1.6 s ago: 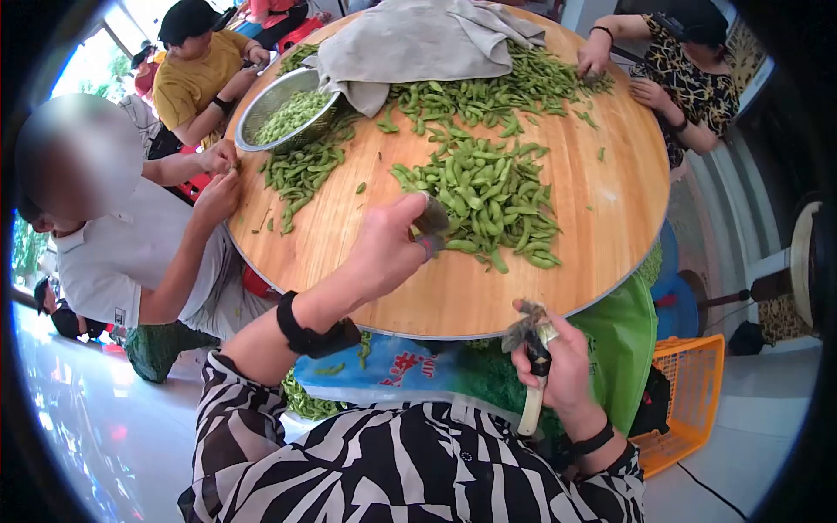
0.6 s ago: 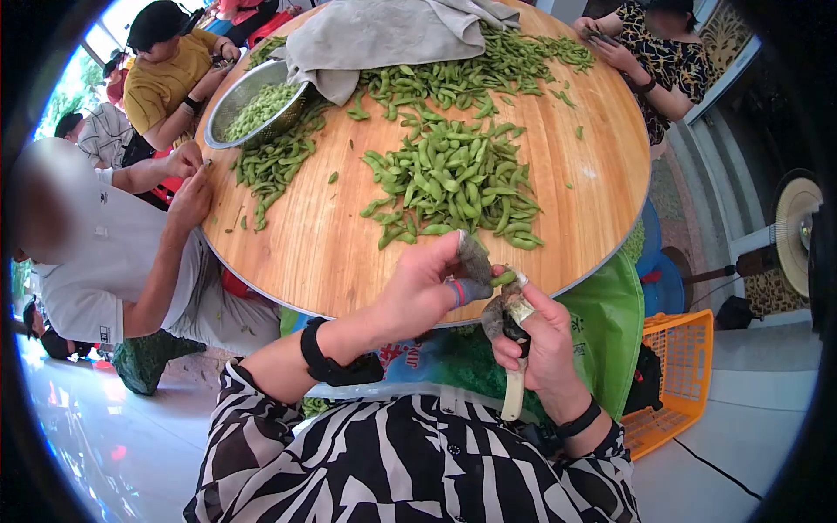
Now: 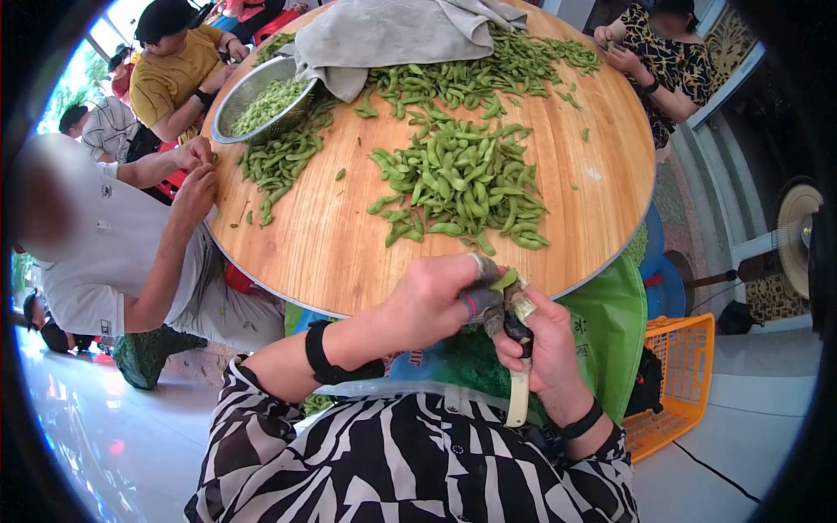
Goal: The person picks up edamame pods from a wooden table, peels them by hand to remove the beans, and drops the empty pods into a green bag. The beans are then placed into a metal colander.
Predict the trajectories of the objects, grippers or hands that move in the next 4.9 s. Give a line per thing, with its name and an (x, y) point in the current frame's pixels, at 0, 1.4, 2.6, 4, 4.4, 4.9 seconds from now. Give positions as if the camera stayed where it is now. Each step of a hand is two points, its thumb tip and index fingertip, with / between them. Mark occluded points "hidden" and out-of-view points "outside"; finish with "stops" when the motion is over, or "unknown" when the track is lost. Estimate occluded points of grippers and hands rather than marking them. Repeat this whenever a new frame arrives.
small knife with cream handle: (519, 374) (540, 325) hidden (516, 372) (519, 359) (522, 342)
green edamame pod: (505, 280) (508, 329) (501, 306) (494, 282) (488, 293) (494, 331)
left hand: (486, 292)/(495, 275) (487, 336)/(494, 327) (480, 315)/(489, 301) (481, 294)/(481, 272) (476, 299)/(479, 284) (482, 339)/(493, 327)
right hand: (521, 305)/(500, 280) (530, 325)/(531, 312) (523, 315)/(523, 309) (507, 317)/(492, 281) (498, 332)/(491, 297) (505, 353)/(504, 331)

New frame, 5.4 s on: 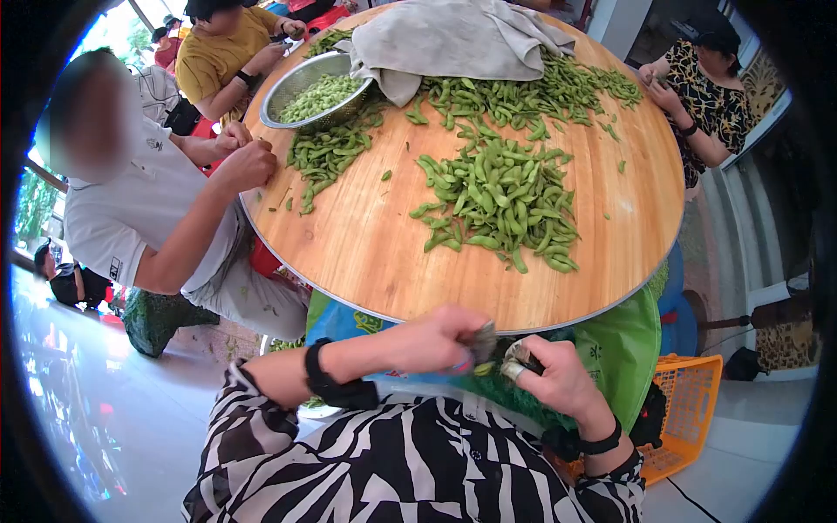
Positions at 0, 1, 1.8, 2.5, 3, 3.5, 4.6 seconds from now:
small knife with cream handle: (541, 368) (534, 388) (533, 373) (541, 363) (546, 357) (548, 378) (527, 371)
green edamame pod: hidden hidden (525, 289) (528, 312) hidden hidden hidden
green edamame pod: hidden hidden hidden hidden hidden (433, 205) (522, 288)
left hand: (460, 365)/(477, 357) (410, 241)/(411, 229) (506, 296)/(518, 270) (516, 293)/(520, 276) (442, 358)/(452, 351) (435, 217)/(431, 210) (508, 299)/(514, 279)
right hand: (514, 371)/(518, 358) (536, 337)/(510, 321) (542, 318)/(523, 284) (536, 335)/(527, 299) (525, 358)/(530, 344) (533, 345)/(521, 330) (534, 317)/(520, 282)

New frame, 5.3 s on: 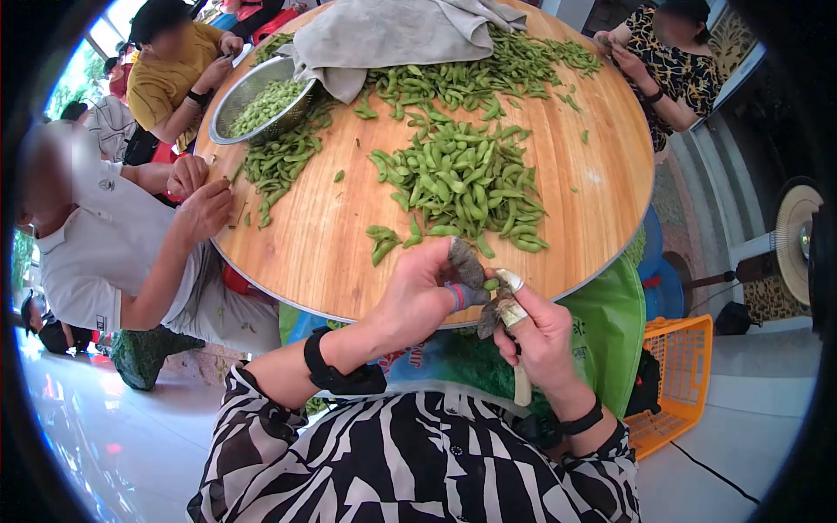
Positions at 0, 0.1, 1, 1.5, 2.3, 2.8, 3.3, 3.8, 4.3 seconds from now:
small knife with cream handle: (519, 363) (526, 363) (525, 360) (524, 359) (511, 360) (523, 361) (525, 340) (518, 351) (509, 363)
green edamame pod: (492, 284) (496, 288) (325, 360) hidden hidden hidden hidden hidden hidden
green edamame pod: hidden hidden hidden hidden (482, 283) (495, 294) hidden hidden hidden
green edamame pod: hidden hidden hidden hidden (386, 249) (386, 249) (386, 249) (429, 262) (482, 279)
left hand: (479, 293)/(479, 276) (478, 291)/(479, 273) (312, 361)/(311, 353) (389, 232)/(395, 217) (471, 290)/(464, 256) (479, 293)/(483, 259) (467, 324)/(469, 307) (384, 266)/(385, 252) (467, 284)/(475, 279)
right hand: (507, 309)/(491, 276) (512, 308)/(496, 275) (507, 353)/(510, 340) (517, 316)/(493, 296) (502, 305)/(481, 275) (512, 310)/(492, 282) (499, 344)/(504, 323) (497, 335)/(488, 318) (504, 302)/(480, 272)

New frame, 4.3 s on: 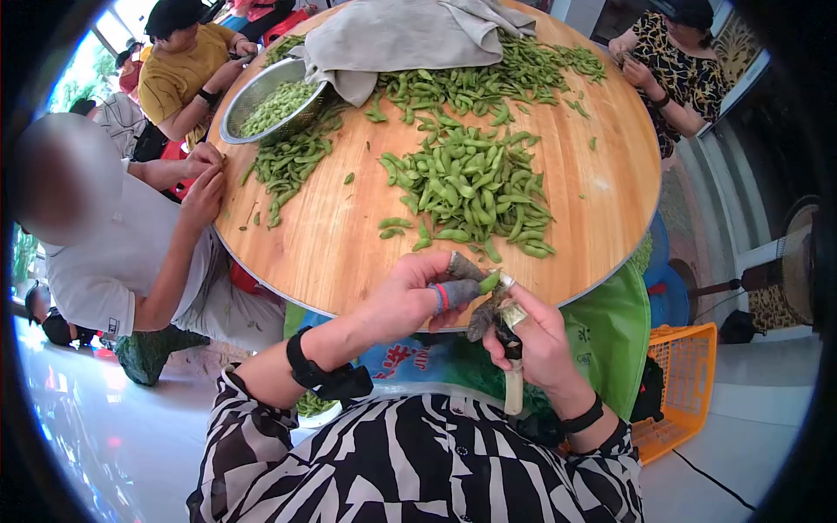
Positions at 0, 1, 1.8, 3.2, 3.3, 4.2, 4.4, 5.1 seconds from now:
small knife with cream handle: (514, 366) (531, 378) (539, 372) (544, 363) (543, 360) (529, 357) (518, 359) (511, 360)
green edamame pod: (489, 282) (505, 297) (519, 287) (350, 348) (326, 360) hidden hidden hidden
left hand: (474, 288)/(482, 283) (502, 310)/(510, 285) (510, 300)/(512, 297) (342, 349)/(356, 339) (300, 365)/(313, 358) (402, 234)/(402, 221) (411, 242)/(409, 231) (481, 290)/(494, 267)
right hand: (510, 306)/(487, 276) (530, 309)/(509, 281) (535, 307)/(516, 279) (531, 322)/(516, 304) (530, 319)/(514, 303) (529, 304)/(502, 288) (513, 307)/(488, 287) (514, 303)/(492, 266)

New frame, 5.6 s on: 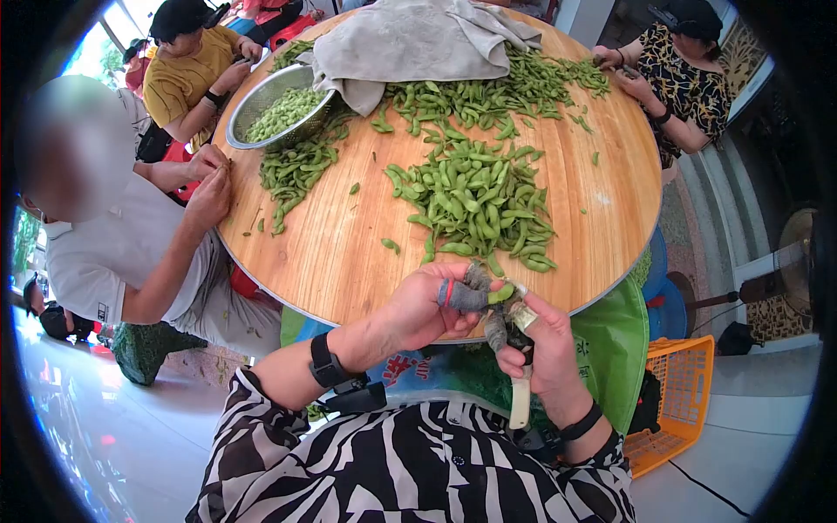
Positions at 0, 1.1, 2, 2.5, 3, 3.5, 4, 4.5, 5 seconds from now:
small knife with cream handle: (522, 377) (546, 324) (526, 350) (534, 379) (513, 397) (518, 387) (524, 384) (528, 396) (525, 387)
green edamame pod: (501, 294) (517, 300) (494, 369) hidden hidden hidden hidden hidden hidden
green edamame pod: (390, 245) (390, 245) (390, 245) (390, 245) (437, 267) (500, 299) (497, 306) (503, 313) (512, 293)
left hand: (477, 295)/(496, 286) (488, 322)/(492, 325) (463, 380)/(470, 366) (348, 287)/(332, 283) (411, 258)/(404, 253) (490, 303)/(497, 294) (481, 303)/(494, 300) (469, 324)/(493, 304) (492, 306)/(504, 285)
right hand: (522, 311)/(499, 283) (518, 323)/(531, 288) (517, 360)/(521, 346) (527, 340)/(512, 329) (511, 340)/(482, 327) (522, 323)/(499, 289) (518, 325)/(494, 297) (524, 326)/(495, 302) (522, 321)/(502, 288)

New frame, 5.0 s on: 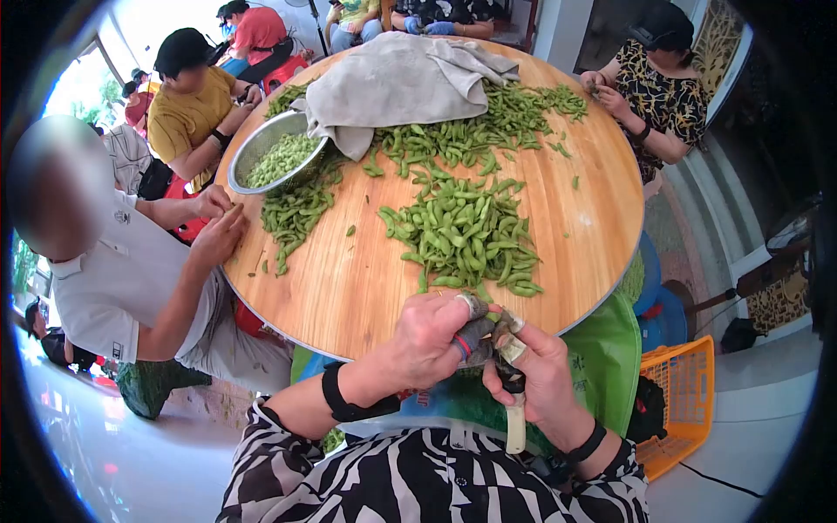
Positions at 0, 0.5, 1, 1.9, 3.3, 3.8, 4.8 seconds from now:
small knife with cream handle: (514, 400) (516, 390) (524, 392) (520, 385) (505, 376) (519, 407) (506, 393)
green edamame pod: (493, 316) (484, 312) (488, 315) (496, 347) (413, 384) hidden hidden
left hand: (478, 330)/(487, 310) (473, 292)/(482, 304) (479, 304)/(484, 316) (481, 327)/(492, 330) (403, 395)/(416, 381) (408, 321)/(400, 307) (477, 335)/(481, 321)
right hand: (506, 341)/(486, 313) (508, 330)/(488, 300) (518, 341)/(503, 317) (514, 346)/(512, 341) (491, 388)/(493, 379) (512, 354)/(503, 359) (503, 345)/(484, 318)

